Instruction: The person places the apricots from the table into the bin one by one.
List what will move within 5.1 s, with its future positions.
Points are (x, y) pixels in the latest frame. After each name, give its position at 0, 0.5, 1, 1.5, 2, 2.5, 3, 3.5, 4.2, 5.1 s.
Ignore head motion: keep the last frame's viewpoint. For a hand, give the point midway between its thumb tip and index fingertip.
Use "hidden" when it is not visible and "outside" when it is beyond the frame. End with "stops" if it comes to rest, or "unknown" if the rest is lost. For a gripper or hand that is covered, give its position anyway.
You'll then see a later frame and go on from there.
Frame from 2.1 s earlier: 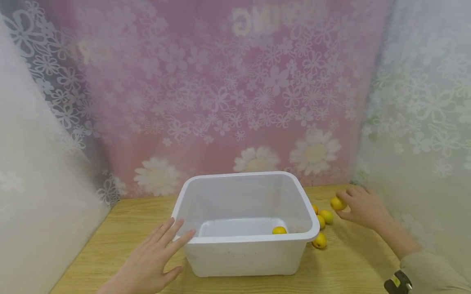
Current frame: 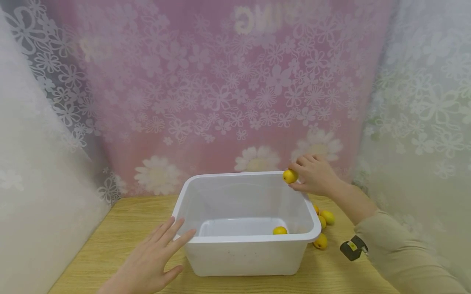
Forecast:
yellow apricot: (290, 176) (280, 193) (210, 235) stops
yellow apricot: (320, 241) (320, 241) (320, 241) (320, 241) (320, 241) (320, 241) (320, 242) (319, 242) (322, 212) (315, 180)
right hand: (294, 177) (292, 177) (302, 177) (320, 190) (323, 219) (325, 236) (324, 242) (322, 238) (325, 215) (319, 181)

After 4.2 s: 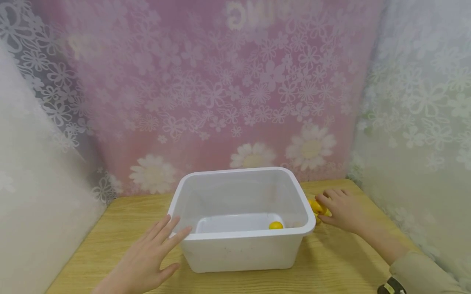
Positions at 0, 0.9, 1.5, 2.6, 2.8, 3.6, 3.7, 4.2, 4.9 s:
yellow apricot: (316, 207) (309, 175) (293, 171) (275, 214) stops
right hand: (319, 209) (313, 177) (296, 171) (288, 171) (297, 172) (324, 196) (326, 198) (326, 205) (326, 212)

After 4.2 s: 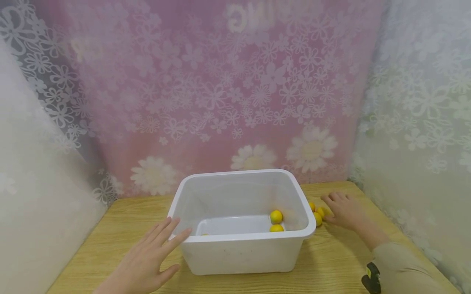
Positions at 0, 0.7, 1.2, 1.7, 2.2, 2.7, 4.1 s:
yellow apricot: (322, 212) (320, 213) (322, 213) (322, 213) (326, 206) (324, 199) (314, 177)
right hand: (327, 208) (327, 214) (327, 214) (327, 213) (330, 207) (329, 200) (317, 177)

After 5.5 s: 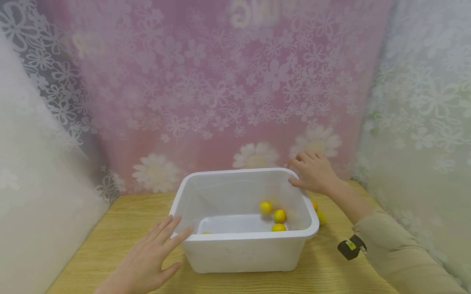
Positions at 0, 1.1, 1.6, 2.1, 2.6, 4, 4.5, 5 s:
yellow apricot: (266, 207) (238, 231) stops
greenish-yellow apricot: (322, 218) (322, 218) (322, 218) (321, 218) (322, 219) (325, 193) (319, 181) (310, 171)
right hand: (294, 173) (326, 199) (324, 212) (324, 219) (323, 220) (328, 193) (324, 181) (317, 172)

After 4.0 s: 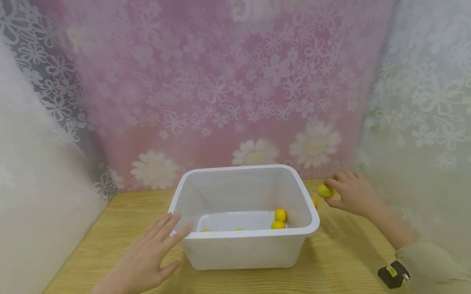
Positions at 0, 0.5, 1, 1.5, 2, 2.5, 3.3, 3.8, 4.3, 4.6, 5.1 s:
greenish-yellow apricot: (325, 191) (320, 179) (311, 169) (298, 166) (287, 167) (271, 208) hidden hidden (262, 230) stops
right hand: (328, 191) (325, 179) (318, 170) (303, 167) (293, 168) (291, 169) (316, 183) (313, 207) (311, 220) stops

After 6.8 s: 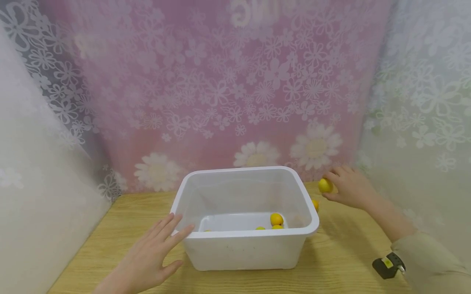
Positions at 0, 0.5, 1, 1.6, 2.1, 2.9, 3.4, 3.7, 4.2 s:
yellow apricot: (325, 185) (318, 173) (305, 167) (285, 170) (282, 173) hidden hidden hidden hidden
right hand: (328, 187) (322, 176) (307, 170) (288, 173) (286, 173) (308, 172) (317, 185) (317, 193) (316, 200)

